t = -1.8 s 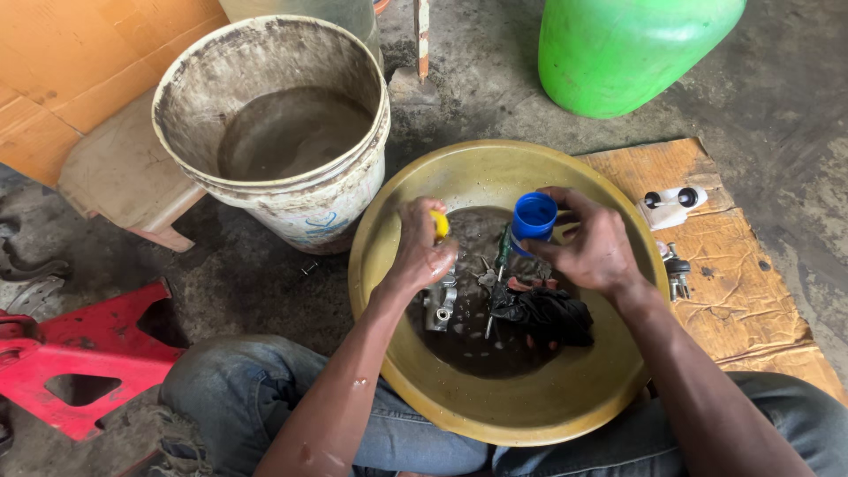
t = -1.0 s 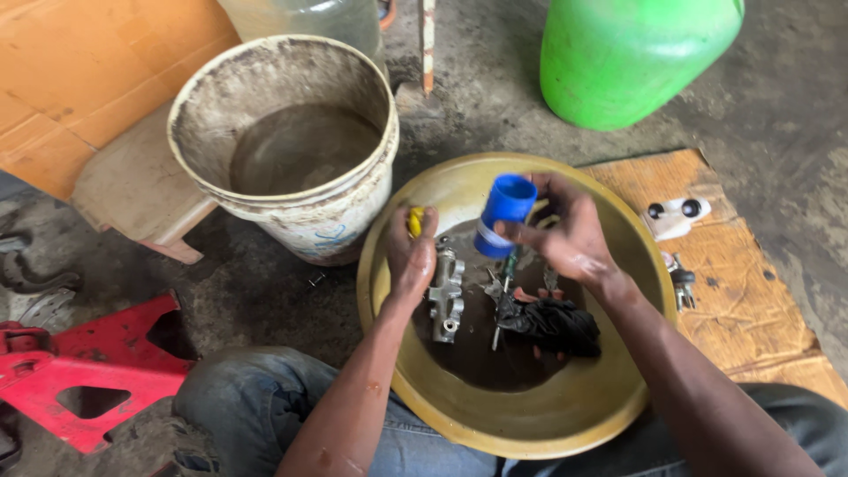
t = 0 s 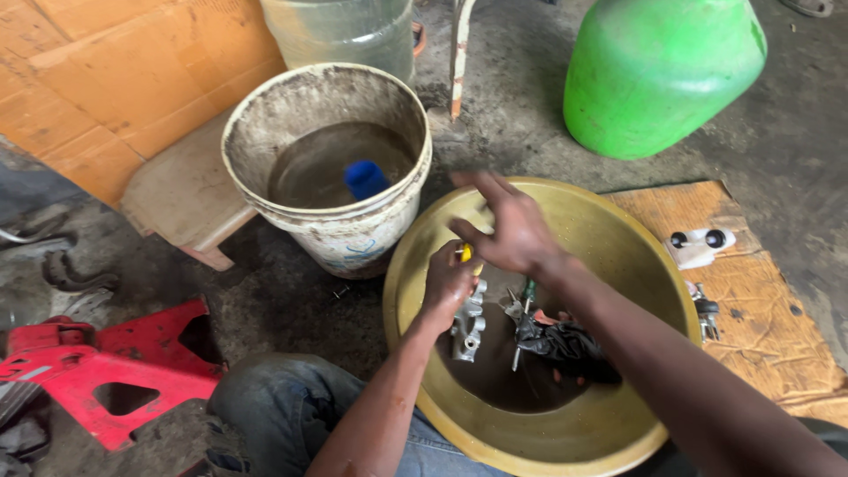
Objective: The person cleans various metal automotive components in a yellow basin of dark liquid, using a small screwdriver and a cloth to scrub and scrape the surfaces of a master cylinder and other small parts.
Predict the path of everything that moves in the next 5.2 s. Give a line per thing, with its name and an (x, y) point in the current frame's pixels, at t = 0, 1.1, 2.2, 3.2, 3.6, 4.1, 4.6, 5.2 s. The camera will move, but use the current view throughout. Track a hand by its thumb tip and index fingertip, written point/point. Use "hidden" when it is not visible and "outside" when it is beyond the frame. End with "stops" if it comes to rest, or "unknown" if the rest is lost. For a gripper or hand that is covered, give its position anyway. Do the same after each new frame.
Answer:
yellow plastic cap: (464, 252) (528, 264) (533, 297) (719, 277) stops
silver master cylinder: (469, 323) (469, 323) (469, 323) (478, 314) (481, 310) (481, 352) (499, 383) (524, 361)
black cloth: (567, 347) (567, 347) (567, 347) (567, 347) (567, 347) (583, 350) (580, 386) (622, 321)
green-handled screwdriver: (525, 311) (525, 311) (525, 311) (525, 311) (525, 311) (545, 352) (558, 390) (579, 277)
red-handled pliers: (517, 311) (517, 311) (517, 311) (517, 311) (517, 311) (531, 316) (514, 339) hidden
left hand: (486, 253)/(481, 254) (486, 263)/(485, 251) (485, 262)/(480, 259) (492, 307)/(465, 278) (473, 315)/(458, 265) (462, 331)/(456, 326) (504, 367)/(458, 362) (467, 336)/(467, 332)
right hand: (453, 228)/(460, 178) (514, 285)/(528, 258) (521, 303)/(522, 262) (761, 281)/(761, 278) (592, 265)/(596, 256) (529, 334)/(559, 318) (524, 376)/(545, 366) (558, 334)/(560, 330)

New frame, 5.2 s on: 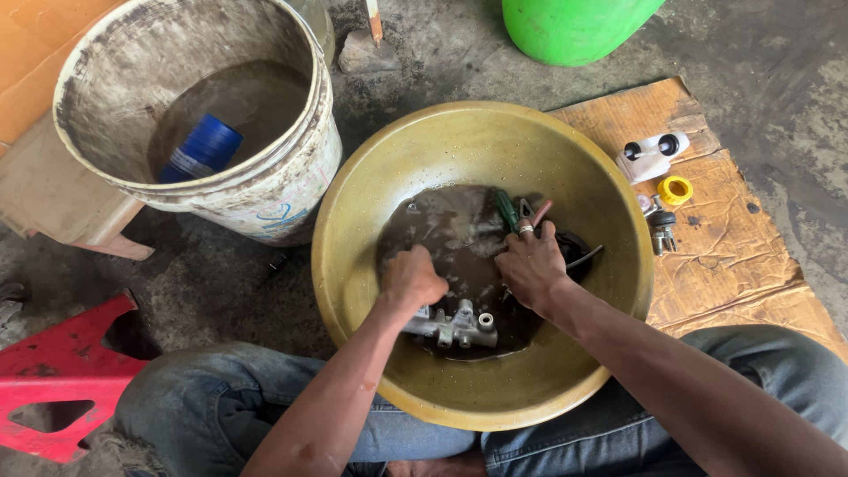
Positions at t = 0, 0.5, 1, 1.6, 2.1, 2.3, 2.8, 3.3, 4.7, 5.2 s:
silver master cylinder: (450, 326) (450, 326) (450, 326) (450, 326) (450, 326) (450, 326) (450, 326) (450, 326) (440, 268) (434, 272)
green-handled screwdriver: (509, 216) (503, 224) (507, 227) (483, 244) stops
small metal washers: hidden hidden hidden hidden hidden hidden (467, 268) (457, 248) hidden hidden
left hand: (424, 287)/(424, 283) (425, 281)/(425, 238) (423, 298)/(423, 277) (427, 246)/(429, 235) (408, 230)/(420, 219) (410, 232)/(432, 212) (455, 276)/(462, 265) (448, 250)/(457, 238) (424, 231)/(429, 235) (432, 232)/(427, 209)
right hand: (515, 274)/(517, 269) (518, 278)/(521, 274) (523, 292)/(538, 296) (514, 274)/(524, 255) (514, 274)/(518, 275) (507, 286)/(500, 276) (480, 279)/(470, 273) (477, 251)/(471, 242) (490, 338)/(476, 331) (488, 348)/(479, 347)

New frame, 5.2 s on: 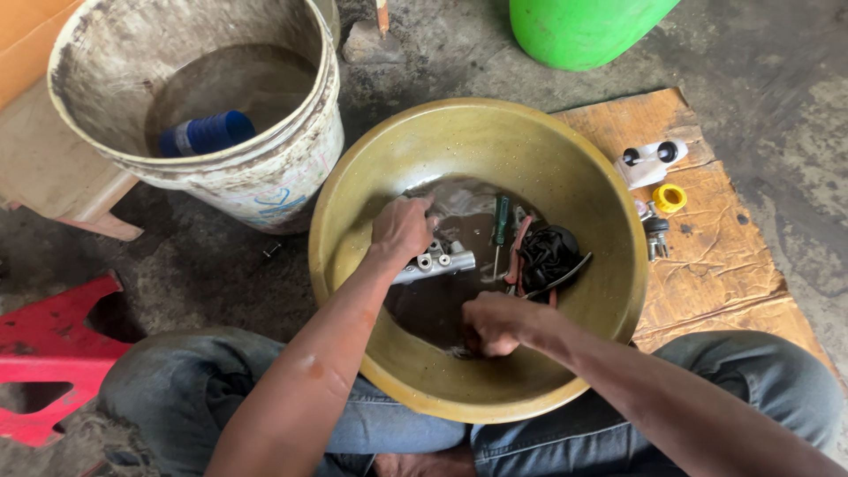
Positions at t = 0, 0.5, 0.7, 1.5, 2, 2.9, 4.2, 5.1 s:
black cloth: (551, 253) (551, 253) (551, 253) (551, 253) (551, 253) (533, 266) (448, 250) (472, 234)
small black rubber seal: hidden (487, 247) (487, 239) (467, 242) (410, 263) (283, 308) stops
small black rubber seal: hidden hidden hidden (416, 231) (372, 264) (290, 325) stops
left hand: (431, 226)/(427, 203) (431, 226)/(438, 209) (440, 222)/(446, 200) (449, 248)/(436, 241) (424, 226)/(420, 228) (409, 211)/(433, 213) (432, 214)/(463, 233) (457, 233)/(471, 231)
right hand: (483, 343)/(474, 341) (495, 256)/(479, 244) (492, 252)/(477, 235) (466, 230)/(457, 232) (312, 186)/(310, 197) (539, 270)/(520, 233) (452, 261)/(443, 238) (477, 195)/(459, 206)

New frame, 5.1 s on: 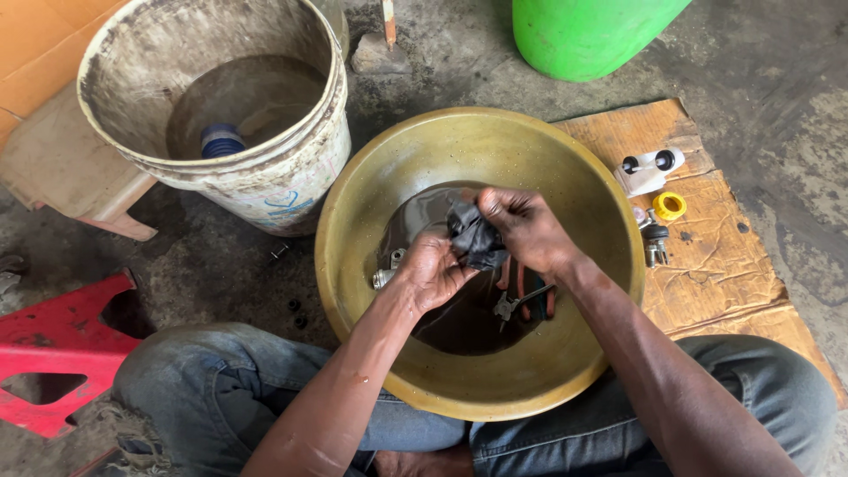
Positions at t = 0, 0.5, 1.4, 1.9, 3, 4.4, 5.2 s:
silver master cylinder: (388, 272) (388, 272) (388, 272) (388, 272) (388, 272) (388, 272) (440, 243)
black cloth: (474, 236) (460, 247) (454, 229) (484, 218) (537, 247) (537, 247) (509, 253)
small metal washers: hidden hidden (458, 258) hidden (480, 251) hidden hidden
left hand: (461, 237)/(474, 235) (452, 221)/(466, 224) (460, 230)/(468, 236) (454, 225)/(447, 239) (423, 181)/(458, 190) (457, 239)/(447, 230) (430, 259)/(434, 234)
right hand: (479, 199)/(462, 210) (474, 220)/(456, 222) (467, 213)/(453, 214) (506, 191)/(479, 208) (491, 205)/(455, 223) (677, 185)/(683, 193) (496, 266)/(496, 228)

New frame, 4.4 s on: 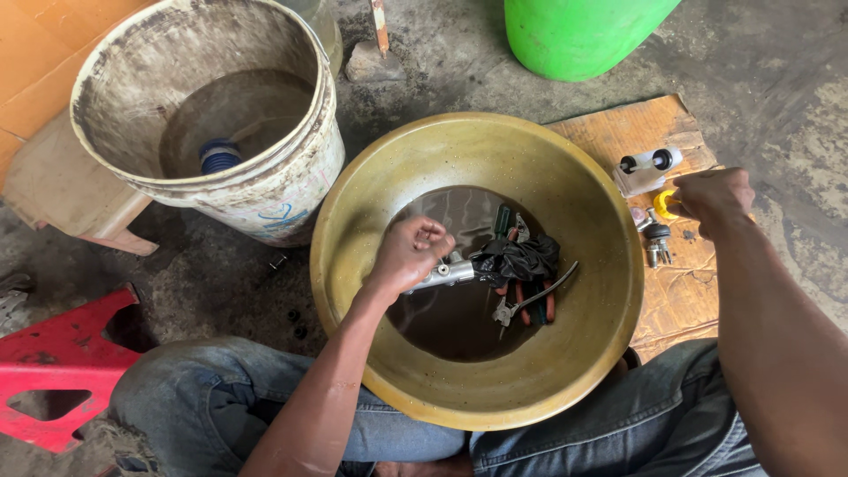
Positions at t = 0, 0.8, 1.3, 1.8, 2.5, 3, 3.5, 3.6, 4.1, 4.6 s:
silver master cylinder: (440, 274) (435, 248) (411, 245) (420, 265) (415, 249) (427, 249) (425, 247) (422, 244) (416, 246) (414, 244)
black cloth: (518, 260) (499, 259) (501, 250) (437, 258) (489, 241) (483, 239) (486, 243) (488, 243) (475, 240) (462, 260)
left hand: (454, 243)/(445, 235) (428, 264)/(431, 239) (394, 191)/(409, 205) (425, 198)/(434, 212) (423, 199)/(431, 214) (438, 207)/(446, 207) (437, 201)/(441, 209) (431, 200)/(436, 205) (427, 200)/(434, 208) (417, 200)/(419, 203)
right hand: (678, 182)/(684, 190) (493, 270)/(493, 231) (507, 253)/(490, 237) (437, 274)/(424, 250) (484, 214)/(489, 214) (488, 205)/(486, 202) (479, 198)/(478, 204) (481, 197)/(480, 203) (486, 197)/(492, 190) (440, 252)/(441, 189)

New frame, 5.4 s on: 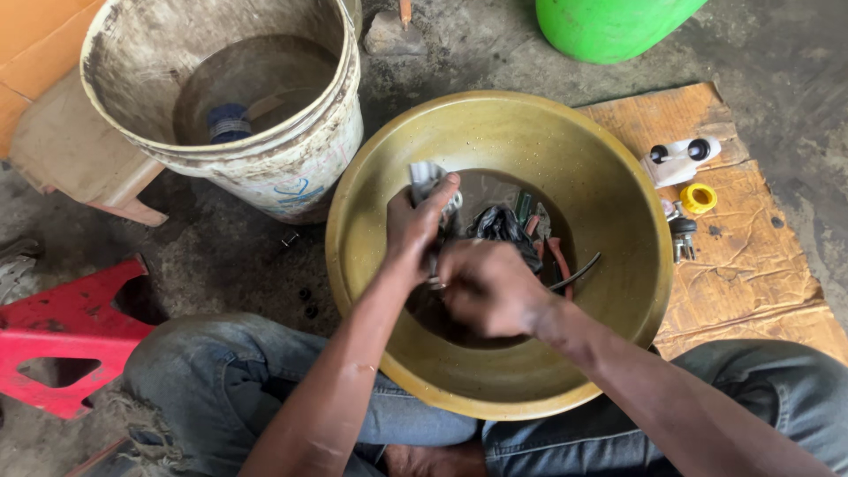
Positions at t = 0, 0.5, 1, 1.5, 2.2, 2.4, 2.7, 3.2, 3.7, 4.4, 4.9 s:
silver master cylinder: (435, 212) (434, 205) (433, 235) (437, 212) (434, 221) (427, 218) (424, 217) (426, 219) (422, 219) (433, 223) (434, 226)
black cloth: (504, 229) (504, 229) (504, 229) (501, 236) (498, 246) (501, 244) (491, 238) (507, 192) (513, 202) stops
green-handled screwdriver: (523, 209) (523, 209) (523, 209) (523, 209) (523, 209) (523, 209) (523, 209) (523, 209) (523, 209) (486, 275) (472, 215)
left hand: (454, 181)/(448, 189) (458, 197)/(445, 171) (459, 186)/(455, 206) (453, 180)/(446, 175) (416, 157)/(434, 173) (416, 155)/(429, 171) (402, 153)/(419, 174) (403, 157)/(420, 175) (397, 159)/(413, 176) (397, 167)/(434, 186) (404, 165)/(436, 184)
right hand: (451, 298)/(440, 278) (501, 216)/(474, 226) (454, 303)/(451, 292) (483, 218)/(480, 227) (509, 247)/(493, 220) (534, 225)/(516, 220) (504, 279)/(482, 233) (533, 207)/(513, 180) (537, 287)/(543, 282) (471, 273)/(467, 253) (456, 233)/(461, 220)

